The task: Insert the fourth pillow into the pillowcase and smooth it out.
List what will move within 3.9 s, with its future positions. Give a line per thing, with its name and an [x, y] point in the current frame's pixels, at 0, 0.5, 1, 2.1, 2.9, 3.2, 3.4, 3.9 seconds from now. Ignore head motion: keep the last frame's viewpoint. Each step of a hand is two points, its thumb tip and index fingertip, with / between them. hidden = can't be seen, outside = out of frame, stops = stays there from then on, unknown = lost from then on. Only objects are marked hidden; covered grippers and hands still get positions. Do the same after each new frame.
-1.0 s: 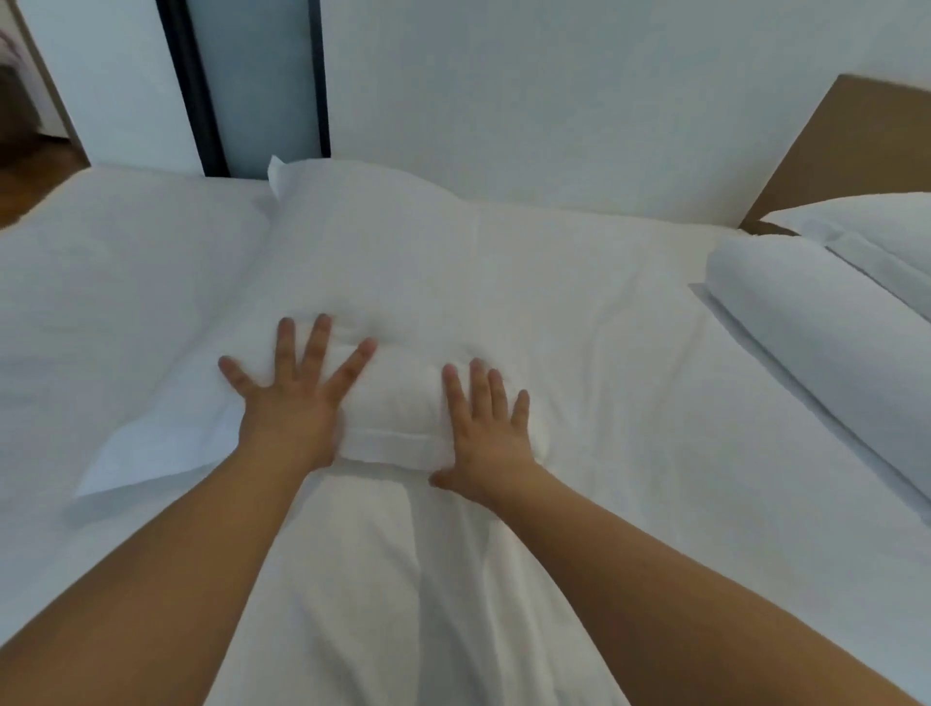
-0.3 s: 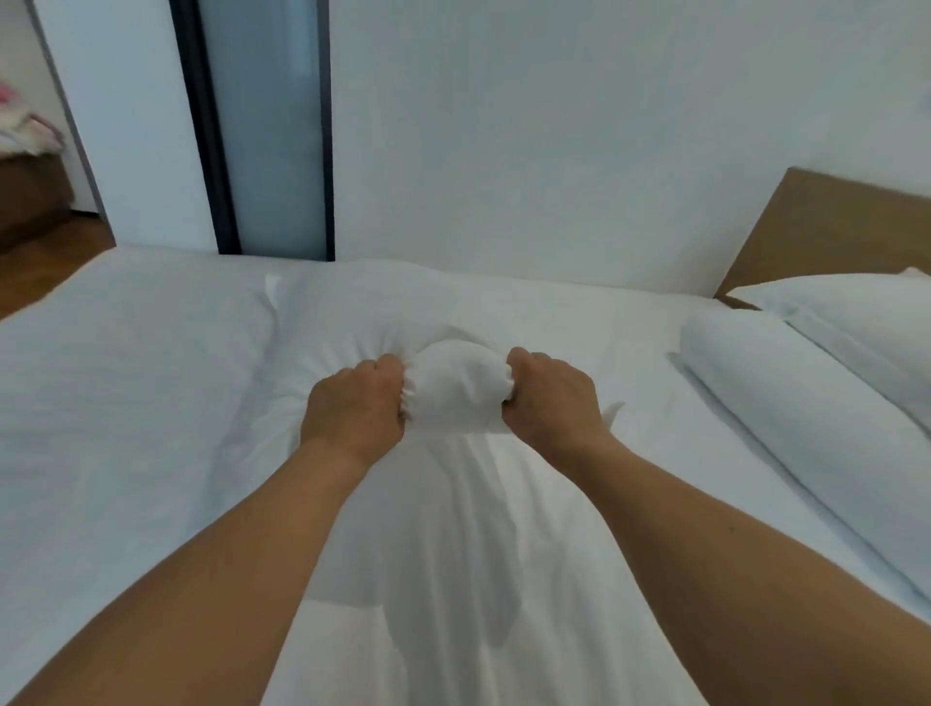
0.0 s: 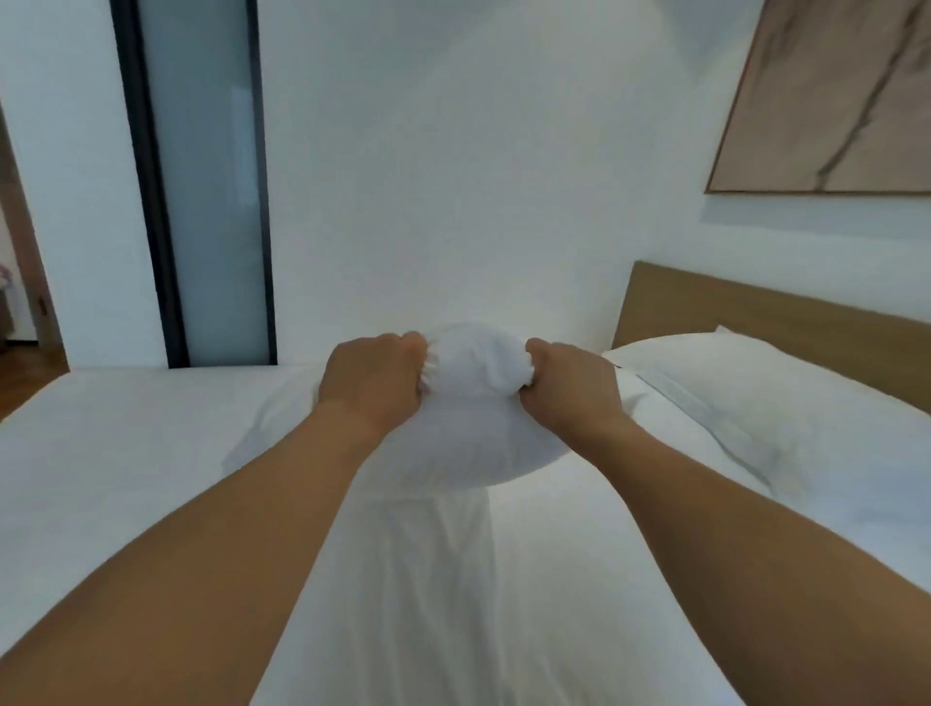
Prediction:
white pillow in pillowcase: [444, 415] [845, 463] outside [843, 410] [888, 375] [874, 385] [865, 389] [885, 395]
left hand: [410, 369]/[408, 361] [820, 241]/[813, 225] outside [794, 404]/[739, 405] [828, 368]/[795, 350] [791, 313]/[731, 323] [800, 336]/[756, 313] [830, 377]/[818, 360]
right hand: [531, 375]/[536, 373] outside outside [929, 388]/[912, 402] outside outside outside outside

